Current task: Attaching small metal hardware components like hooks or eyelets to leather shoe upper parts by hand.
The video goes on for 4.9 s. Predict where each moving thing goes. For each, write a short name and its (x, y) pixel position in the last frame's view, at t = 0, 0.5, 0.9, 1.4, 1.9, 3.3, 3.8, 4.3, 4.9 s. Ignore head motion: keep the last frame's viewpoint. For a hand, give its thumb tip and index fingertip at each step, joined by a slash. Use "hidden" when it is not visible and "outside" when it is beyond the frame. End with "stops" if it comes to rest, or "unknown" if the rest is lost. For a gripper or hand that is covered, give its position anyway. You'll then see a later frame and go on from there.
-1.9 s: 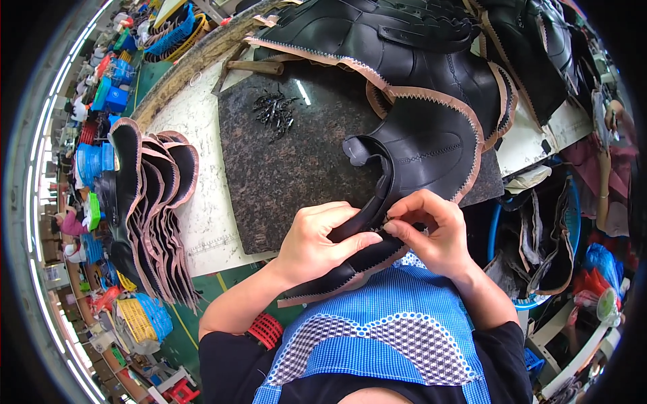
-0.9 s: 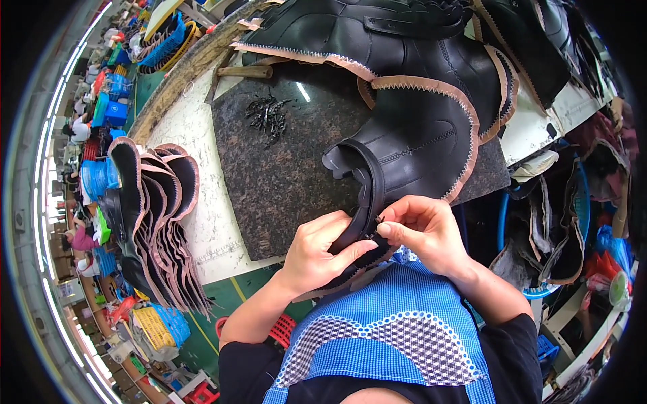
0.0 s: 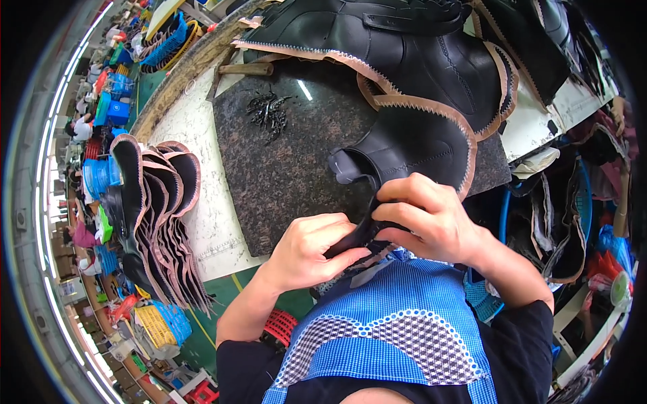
black leather shoe upper with tan trim: (399, 172) (394, 200) (392, 202) (315, 197) (311, 191) (307, 198) (307, 199) (305, 202) (295, 210)
left hand: (363, 251)/(354, 238) (363, 262)/(358, 245) (371, 268)/(365, 247) (294, 173)/(303, 148) (328, 228)/(332, 203) (357, 240)/(358, 218) (350, 238)/(356, 218) (346, 237)/(355, 220) (345, 243)/(356, 226)
right hand: (388, 234)/(384, 212) (391, 251)/(391, 238) (393, 253)/(394, 242) (374, 160)/(354, 139) (371, 233)/(362, 201) (372, 207)/(377, 200) (366, 203)/(378, 195) (362, 203)/(379, 195) (353, 214)/(353, 200)

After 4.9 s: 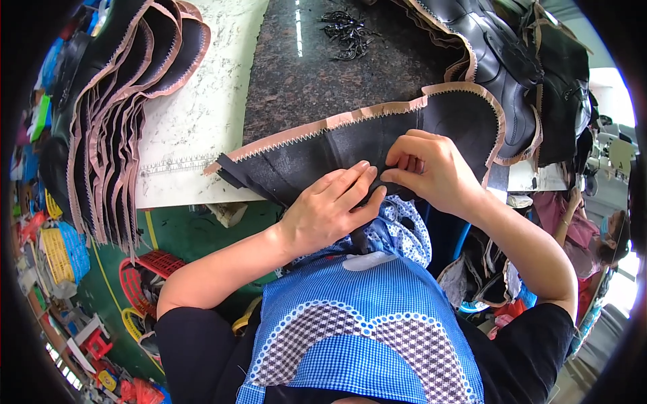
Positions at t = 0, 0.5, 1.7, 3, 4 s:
black leather shoe upper with tan trim: (369, 143) (365, 146) (86, 85) (99, 44) (99, 44)
small dark metal hardware piece: hidden hidden hidden (384, 101) (411, 156)
left hand: (358, 205)/(383, 190) (363, 208)/(384, 191) (64, 113)/(59, 124) (370, 99)/(380, 96) (401, 166)/(404, 159)
right hand: (391, 176)/(397, 163) (384, 171)/(401, 165) (416, 65)/(411, 62) (407, 114)/(391, 109) (421, 150)/(414, 140)

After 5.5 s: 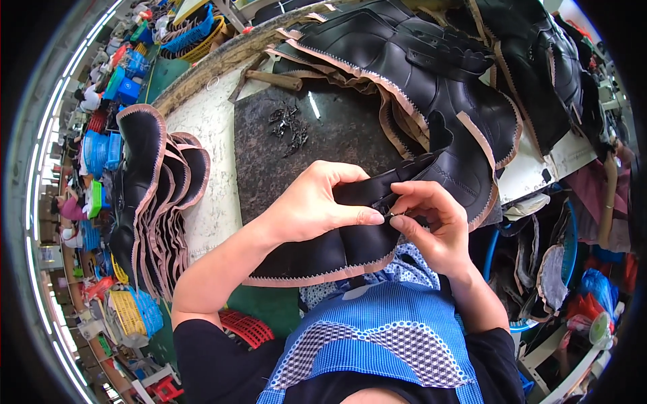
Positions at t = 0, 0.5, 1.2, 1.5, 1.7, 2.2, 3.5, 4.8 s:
black leather shoe upper with tan trim: (389, 202) (397, 211) (416, 202) (415, 202) (415, 204) (413, 205) (403, 197) (390, 204)
small dark metal hardware piece: (389, 215) (388, 225) (392, 234) (393, 236) (391, 237) (390, 242) hidden (369, 247)
left hand: (379, 222)/(376, 204) (386, 236)/(381, 220) (384, 248)/(378, 237) (385, 250)/(379, 236) (383, 251)/(378, 238) (379, 254)/(375, 242) (362, 254)/(360, 239) (359, 256)/(362, 234)
right hand: (395, 223)/(394, 188) (394, 230)/(400, 195) (400, 237)/(406, 223) (400, 236)/(401, 229) (398, 236)/(399, 230) (399, 243)/(402, 229) (386, 242)/(388, 227) (377, 251)/(381, 237)

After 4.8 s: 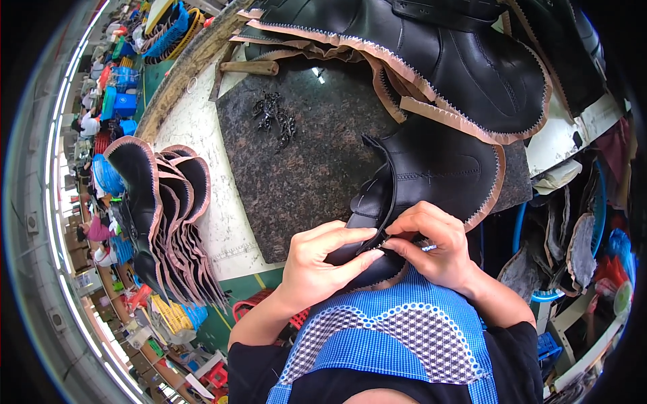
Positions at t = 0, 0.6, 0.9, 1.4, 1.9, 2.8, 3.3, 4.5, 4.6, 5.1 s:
black leather shoe upper with tan trim: (399, 197) (392, 205) (392, 208) (398, 215) (398, 217) (398, 227) (399, 223) (362, 183) (354, 187) (355, 187)
small dark metal hardware piece: (382, 242) (382, 247) (381, 249) (381, 253) (382, 256) (382, 263) hidden hidden hidden hidden
left hand: (373, 254)/(373, 230) (371, 261)/(378, 245) (372, 261)/(373, 242) (376, 264)/(372, 247) (375, 267)/(372, 251) (379, 277)/(362, 225) (374, 268)/(375, 255) (353, 234)/(357, 209) (352, 239)/(356, 213) (366, 239)/(368, 214)
right hand: (392, 246)/(394, 231) (398, 249)/(392, 230) (397, 251)/(398, 237) (390, 254)/(393, 247) (388, 247)/(386, 250) (407, 263)/(400, 248) (400, 256)/(397, 241) (405, 243)/(390, 210) (397, 238)/(389, 213) (387, 201)/(391, 190)

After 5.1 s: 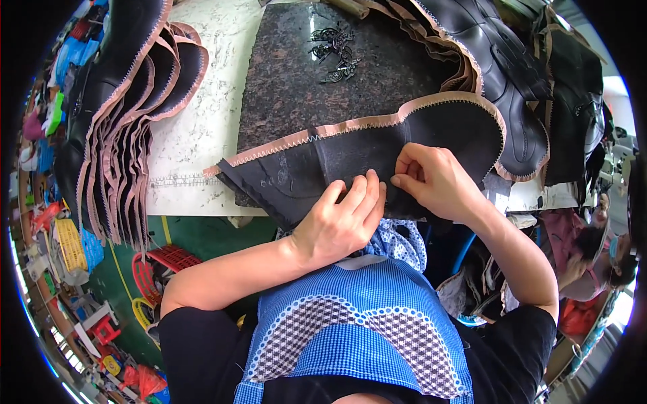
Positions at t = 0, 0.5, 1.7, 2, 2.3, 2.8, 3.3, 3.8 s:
black leather shoe upper with tan trim: (374, 157) (371, 159) (370, 158) (365, 157) stops
left hand: (364, 211)/(378, 187) (364, 212)/(380, 188) (360, 212)/(377, 192) (358, 211)/(376, 190) (351, 217)/(370, 198) (352, 222)/(371, 200) (355, 216)/(375, 197) (351, 226)/(364, 203)
right hand: (399, 182)/(406, 174) (400, 190)/(408, 183) (392, 184)/(406, 184) (392, 184)/(409, 184) (399, 187)/(412, 177) (379, 181)/(387, 175) (376, 179)/(393, 172) (396, 166)/(400, 158)

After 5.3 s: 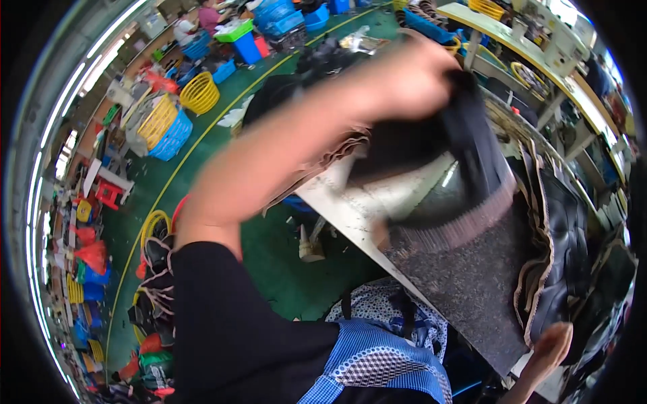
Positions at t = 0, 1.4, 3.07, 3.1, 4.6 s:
black leather shoe upper with tan trim: (460, 151) (386, 77) stops
small dark metal hardware piece: hidden (506, 214) (477, 264) (476, 268) (540, 314)
left hand: (442, 85)/(458, 75) (492, 212)/(492, 213) (474, 258)/(476, 262) (472, 260)/(474, 264) (538, 297)/(545, 289)
right hand: (569, 324)/(567, 318) (514, 213)/(507, 216) (482, 281)/(483, 271) (482, 283)/(481, 274) (547, 315)/(550, 305)

